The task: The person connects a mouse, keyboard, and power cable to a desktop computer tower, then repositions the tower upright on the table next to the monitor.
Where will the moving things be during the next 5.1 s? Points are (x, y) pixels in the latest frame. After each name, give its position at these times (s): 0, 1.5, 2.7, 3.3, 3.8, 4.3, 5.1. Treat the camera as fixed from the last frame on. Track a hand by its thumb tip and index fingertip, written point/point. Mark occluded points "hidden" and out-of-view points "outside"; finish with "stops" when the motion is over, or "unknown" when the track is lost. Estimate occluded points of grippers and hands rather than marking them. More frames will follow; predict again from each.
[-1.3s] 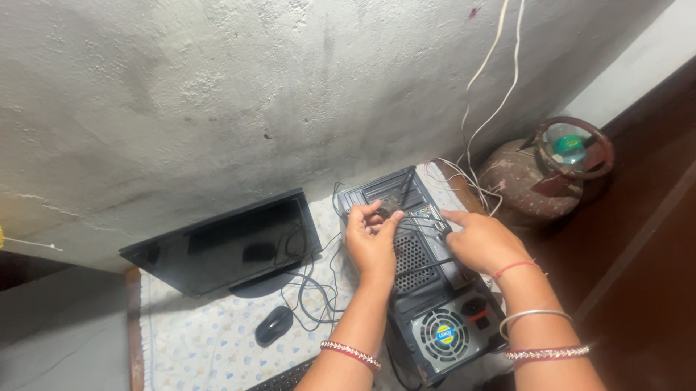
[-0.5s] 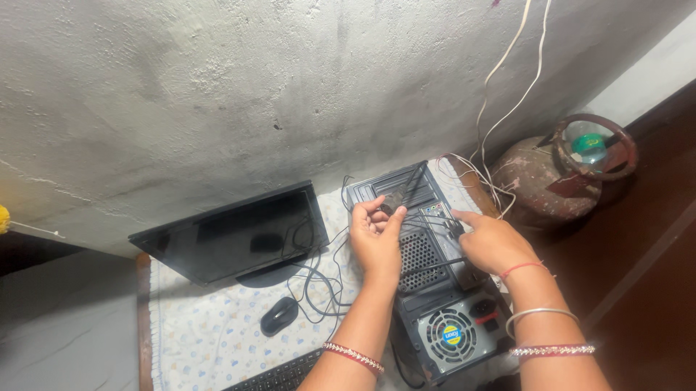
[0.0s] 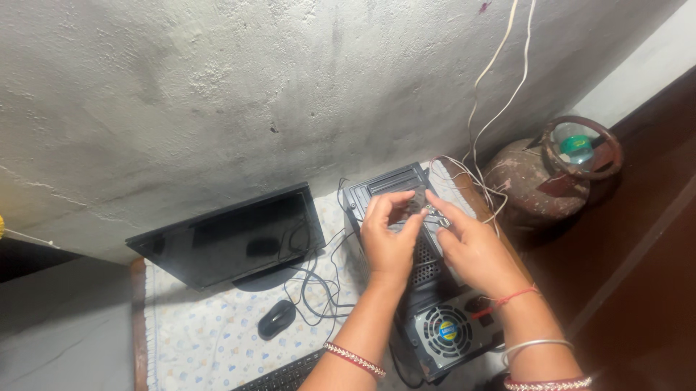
black power cable with plug: (415, 201) (409, 203) (420, 203) (423, 209) (426, 213) (431, 219) (446, 229)
left hand: (422, 213)/(407, 197) (421, 204)/(398, 210) (436, 206)/(407, 209) (430, 212)/(410, 212) (431, 217)/(412, 217) (432, 224)/(418, 222) (447, 235)/(431, 233)
right hand: (445, 237)/(430, 198) (455, 227)/(429, 211) (474, 211)/(517, 159) (477, 236)/(463, 215) (471, 241)/(453, 219) (487, 260)/(468, 236) (502, 285)/(485, 260)

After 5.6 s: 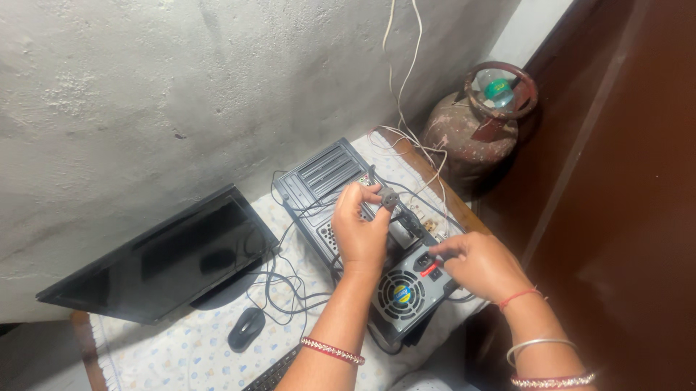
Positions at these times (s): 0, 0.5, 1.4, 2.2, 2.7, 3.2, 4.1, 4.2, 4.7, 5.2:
black power cable with plug: (388, 199) (401, 207) (419, 210) (437, 243) (430, 248) (435, 256) stops
left hand: (393, 199)/(374, 204) (401, 213)/(386, 212) (411, 220)/(404, 212) (432, 272)/(418, 252) (430, 269)/(420, 251) (390, 283)/(384, 259) (382, 281)/(382, 256) stops
right hand: (449, 266)/(433, 252) (447, 287)/(429, 268) (465, 226)/(461, 212) (450, 237)/(442, 215) (440, 245)/(437, 221) (439, 262)/(442, 239) (425, 267)/(425, 251) (425, 267)/(424, 251) (431, 266)/(420, 245) (432, 268)/(427, 259)

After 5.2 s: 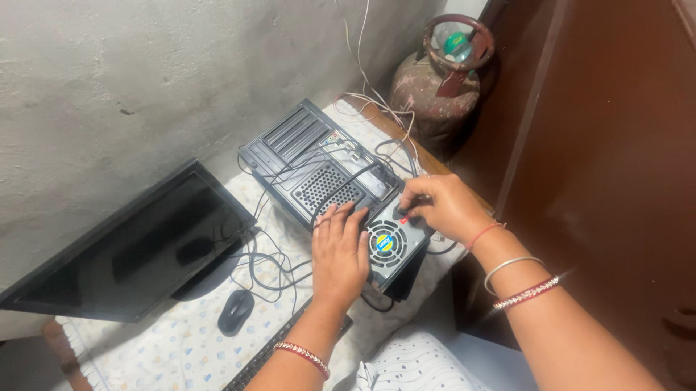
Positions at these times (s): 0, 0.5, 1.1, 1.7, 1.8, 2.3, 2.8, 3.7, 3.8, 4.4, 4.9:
left hand: (365, 233)/(362, 209) (365, 233)/(362, 209) (363, 234)/(361, 209) (363, 234)/(361, 209) (365, 234)/(362, 211) (414, 212)/(402, 191) (417, 211)/(402, 202) (417, 213)/(404, 203) (417, 213)/(403, 204) (413, 216)/(400, 201) (380, 219)/(379, 204)
right hand: (413, 214)/(407, 205) (415, 202)/(403, 197) (421, 214)/(398, 205) (417, 214)/(405, 183) (420, 219)/(434, 174) (397, 234)/(436, 193) (398, 232)/(437, 191) (403, 230)/(436, 191) (402, 231)/(436, 191) (394, 240)/(434, 193) (395, 211)/(413, 200)

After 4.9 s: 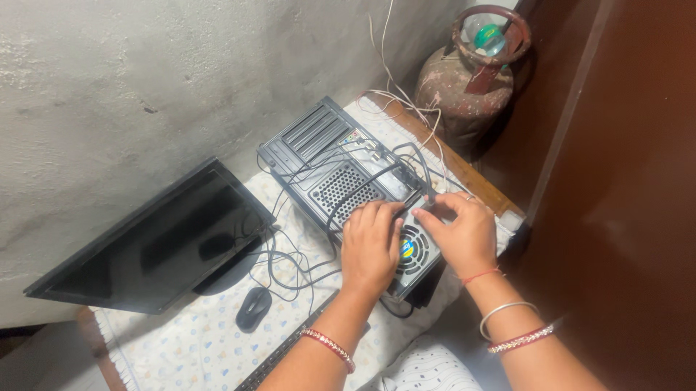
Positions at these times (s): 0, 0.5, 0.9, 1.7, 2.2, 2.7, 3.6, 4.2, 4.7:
black power cable with plug: (432, 206) (435, 208) (435, 209) (468, 171) (480, 185) (472, 198) (476, 202) (467, 202) (463, 201)
right hand: (415, 213)/(435, 203) (421, 210)/(431, 201) (422, 212)/(434, 205) (480, 158)/(479, 159) (497, 173)/(490, 175) (489, 183)/(484, 184) (492, 190)/(488, 188) (480, 191)/(479, 190) (476, 191)/(476, 188)

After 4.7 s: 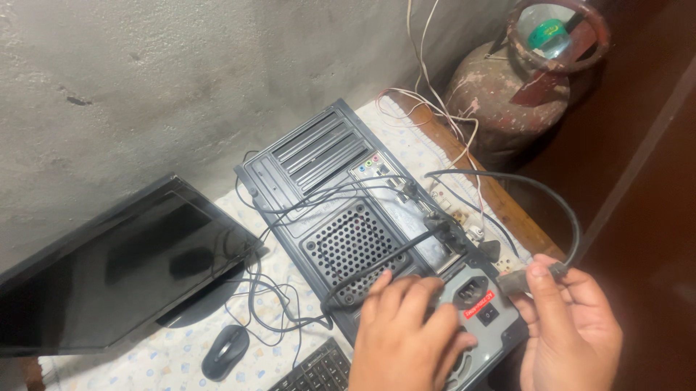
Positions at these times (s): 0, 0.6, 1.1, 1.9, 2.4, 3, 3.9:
black power cable with plug: (518, 280) (499, 275) (476, 285) (482, 296) (473, 279) (479, 287) (476, 290)
left hand: (472, 347)/(463, 308) (436, 315)/(430, 305) (403, 301)/(420, 286) (404, 312)/(423, 284) (402, 312)/(418, 281) (404, 311)/(418, 284) (422, 316)/(426, 294)
right hand: (540, 272)/(539, 265) (517, 275)/(513, 261) (483, 291)/(494, 285) (459, 303)/(487, 295) (452, 293)/(475, 285) (457, 298)/(480, 296) (450, 307)/(477, 289)

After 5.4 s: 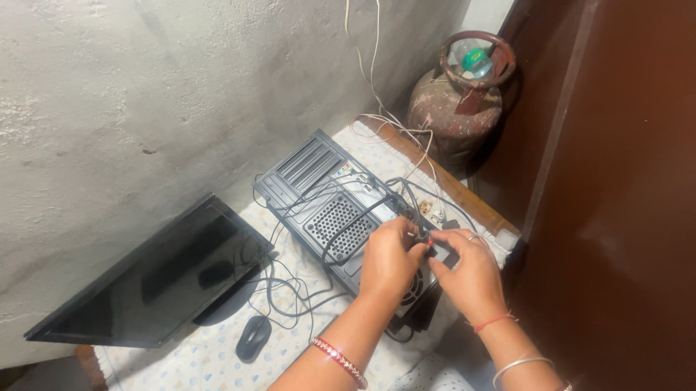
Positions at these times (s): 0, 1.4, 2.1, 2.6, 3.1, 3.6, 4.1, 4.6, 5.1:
black power cable with plug: (421, 236) (414, 229) (407, 232) (406, 232) (413, 237) (430, 228) (417, 222) (424, 216) (424, 214)
thin black peripheral cable: (254, 190) (254, 190) (254, 190) (254, 190) (254, 190) (254, 190) (254, 190) (258, 187) (218, 172)
left hand: (424, 246)/(411, 234) (419, 246)/(406, 244) (417, 249)/(403, 241) (415, 249)/(399, 241) (411, 257)/(401, 245) (356, 279)/(347, 262) (310, 240)/(290, 227) (273, 206)/(264, 197) (234, 198)/(223, 183)
right hand: (432, 259)/(434, 234) (412, 240)/(427, 234) (410, 238)/(426, 231) (409, 239)/(425, 232) (411, 242)/(426, 230) (417, 239)/(425, 230) (401, 232)/(400, 222) (409, 226)/(404, 218) (408, 225)/(405, 217)

